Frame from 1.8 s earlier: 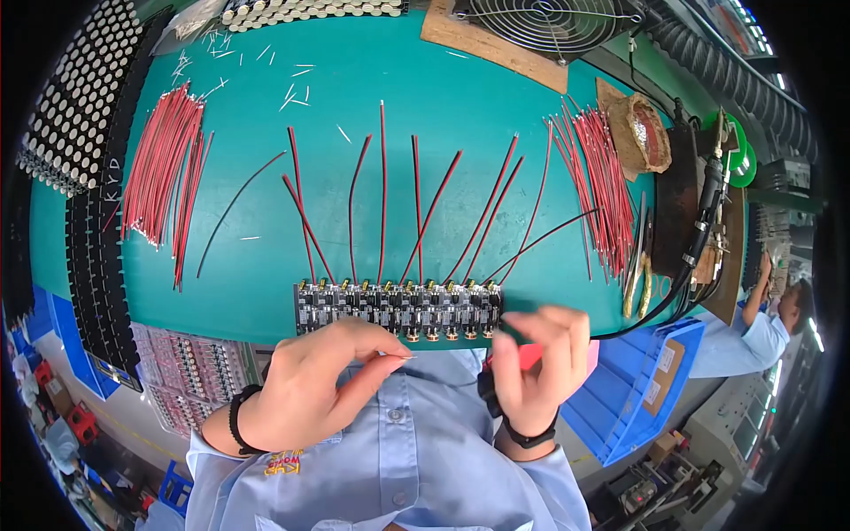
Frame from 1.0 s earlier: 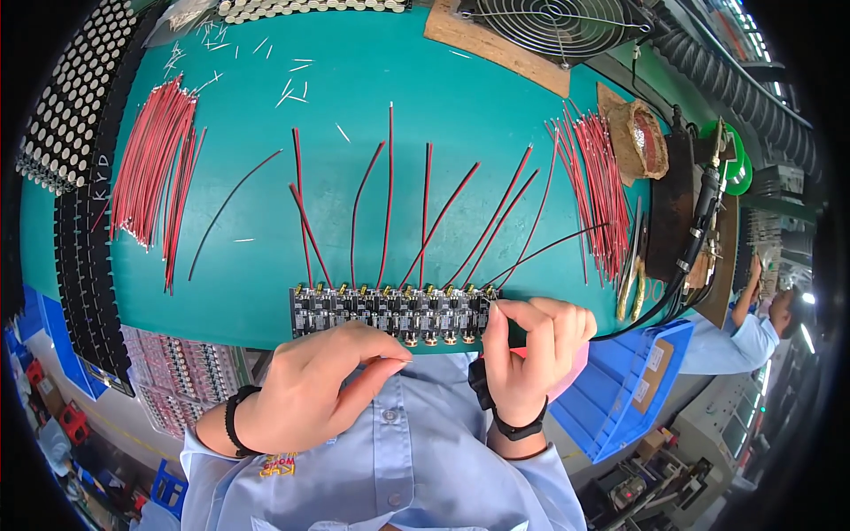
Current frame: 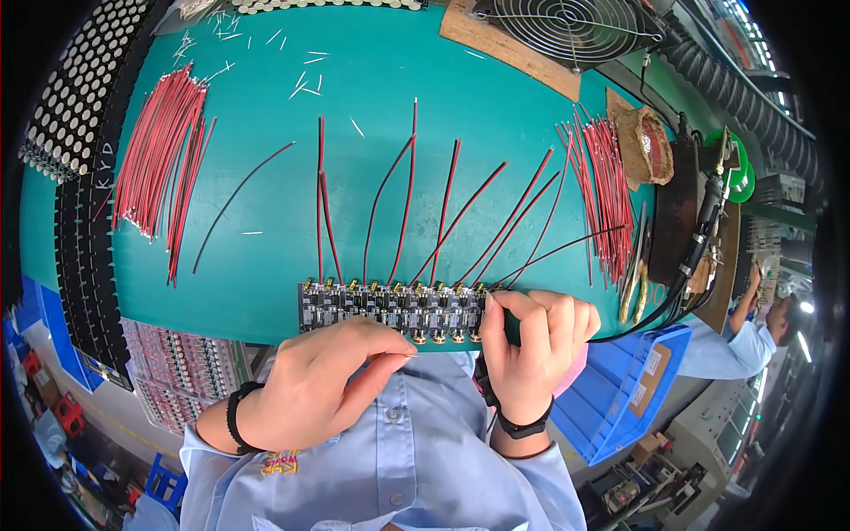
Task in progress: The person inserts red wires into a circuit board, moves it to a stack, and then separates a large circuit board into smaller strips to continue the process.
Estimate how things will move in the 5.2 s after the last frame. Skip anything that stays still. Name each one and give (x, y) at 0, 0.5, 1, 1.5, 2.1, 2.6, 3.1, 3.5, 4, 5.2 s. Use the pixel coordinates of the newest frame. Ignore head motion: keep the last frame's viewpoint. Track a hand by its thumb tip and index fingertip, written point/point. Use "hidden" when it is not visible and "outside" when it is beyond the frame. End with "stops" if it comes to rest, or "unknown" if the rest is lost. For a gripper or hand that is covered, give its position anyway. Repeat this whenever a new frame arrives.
left hand: (395, 359)/(396, 344) (401, 357)/(400, 344) (378, 352)/(373, 338) (374, 350)/(369, 339) (370, 355)/(372, 339) (389, 374)/(386, 371) (413, 411)/(429, 403) (402, 390)/(416, 380) (390, 366)/(400, 353) (384, 358)/(383, 343)
right hand: (493, 304)/(505, 303) (437, 368)/(462, 351) (422, 356)/(431, 339) (420, 346)/(428, 329) (420, 338)/(427, 329) (436, 353)/(454, 350) (431, 381)/(449, 367) (473, 340)/(487, 336) (482, 300)/(492, 300) (473, 308)/(484, 307)

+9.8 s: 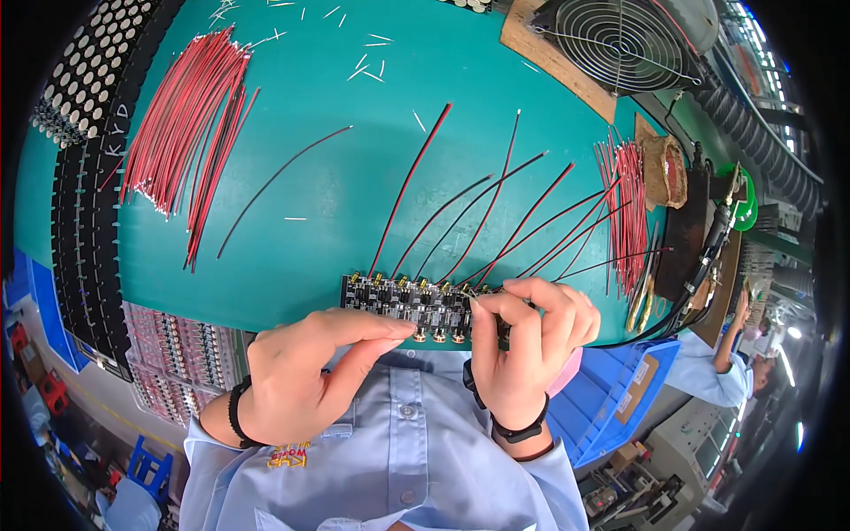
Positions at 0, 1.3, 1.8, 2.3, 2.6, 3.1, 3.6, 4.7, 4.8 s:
small white pin: (295, 218) (295, 218) (295, 218) (295, 218) (297, 218) (302, 224) (328, 259) (434, 291) (427, 290)
left hand: (381, 337)/(378, 327) (385, 341)/(373, 303) (407, 368)/(402, 357) (392, 356)/(388, 344) (284, 230)/(272, 215) (290, 230)/(278, 222) (304, 264)/(296, 265) (308, 280)/(298, 264) (277, 252)/(261, 238)
right hand: (478, 305)/(489, 305) (411, 352)/(411, 353) (418, 370)/(425, 367) (430, 364)/(450, 361) (455, 305)/(462, 303) (451, 299)/(462, 299) (453, 297)/(461, 295) (441, 311)/(447, 309) (443, 302)/(444, 301)

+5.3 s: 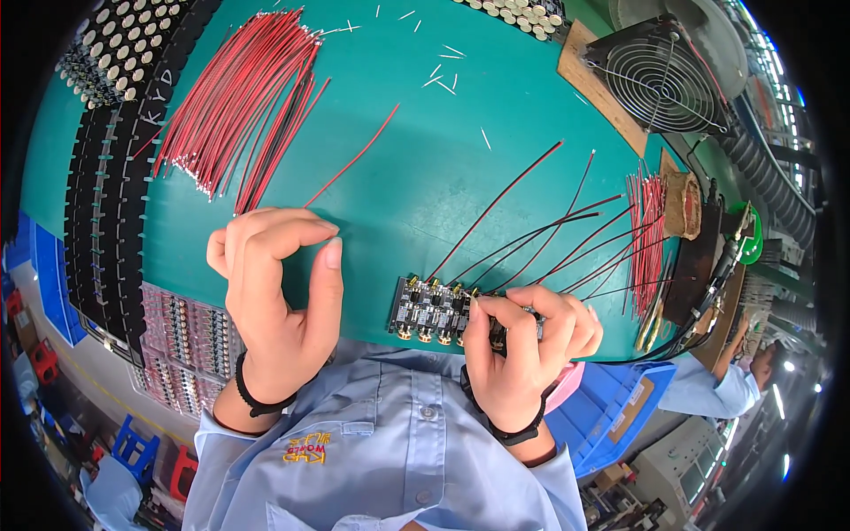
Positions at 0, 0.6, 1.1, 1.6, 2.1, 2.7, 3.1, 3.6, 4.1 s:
left hand: (330, 246)/(324, 231) (284, 241)/(275, 227) (392, 58)/(387, 32) (420, 63)/(421, 44) (417, 48)/(415, 46) (401, 44)/(426, 42) (332, 65)/(351, 70) (432, 364)/(444, 369) (417, 365)/(420, 358)
right hand: (481, 308)/(485, 307) (494, 328)/(505, 328) (601, 326)/(607, 323) (590, 324)/(598, 321) (596, 320)/(601, 318) (587, 316)/(595, 316) (598, 324)/(605, 323) (455, 382)/(484, 360) (436, 367)/(450, 359)

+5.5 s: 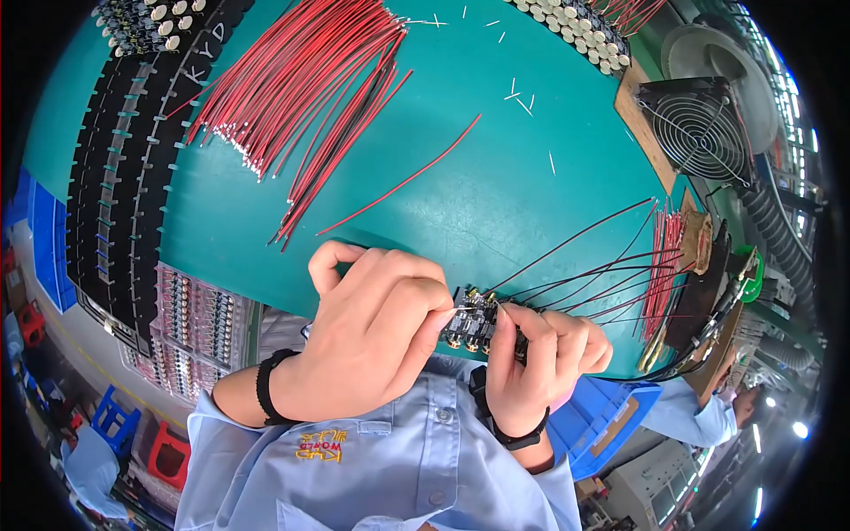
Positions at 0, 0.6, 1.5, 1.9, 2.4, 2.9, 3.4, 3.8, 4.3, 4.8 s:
black circuit board strip with red wires: (513, 329) (513, 329) (513, 329) (513, 329) (513, 329) (508, 318) (522, 321) (546, 307) (660, 96) outside
left hand: (436, 312)/(439, 308) (451, 339)/(446, 337) (418, 303)/(416, 294) (421, 302)/(417, 291) (408, 345)/(409, 292) (417, 330)/(427, 289) (427, 334)/(432, 288) (444, 310)/(450, 252) outside outside
right hand: (501, 314)/(509, 308) (468, 356)/(487, 342) (488, 323)/(496, 318) (488, 317)/(496, 312) (588, 368)/(609, 356) (562, 362)/(582, 353) (584, 373)/(599, 363) (600, 382)/(619, 365) (696, 294)/(736, 232) (642, 87)/(655, 56)

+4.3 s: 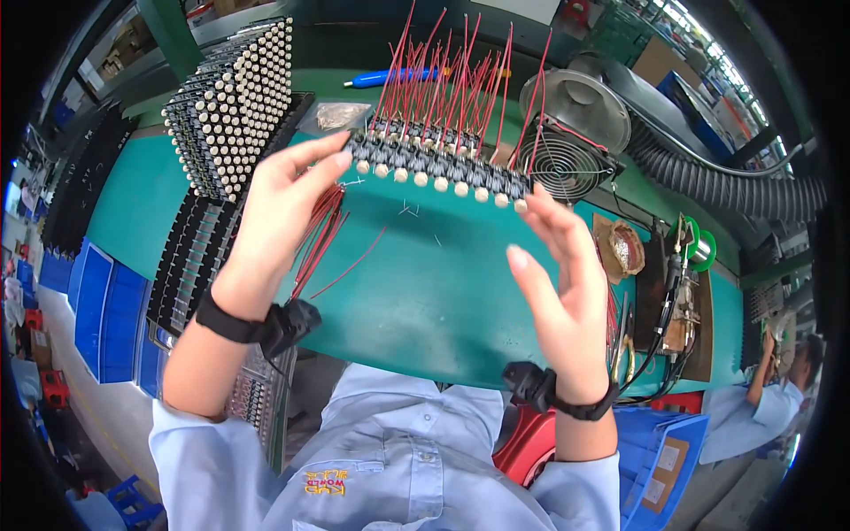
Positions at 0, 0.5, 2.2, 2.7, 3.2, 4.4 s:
black circuit board strip with red wires: (441, 169) (426, 126) (424, 133) (423, 134) (423, 135) (414, 137)
left hand: (349, 159)/(352, 145) (370, 119)/(371, 111) (369, 134)/(365, 126) (369, 136)/(364, 128) (359, 127)/(358, 120) (343, 263)/(332, 254)
right hand: (511, 256)/(534, 203) (476, 164)/(489, 135) (470, 167)/(479, 143) (470, 167)/(479, 144) (474, 168)/(482, 145) (503, 486)/(486, 478)

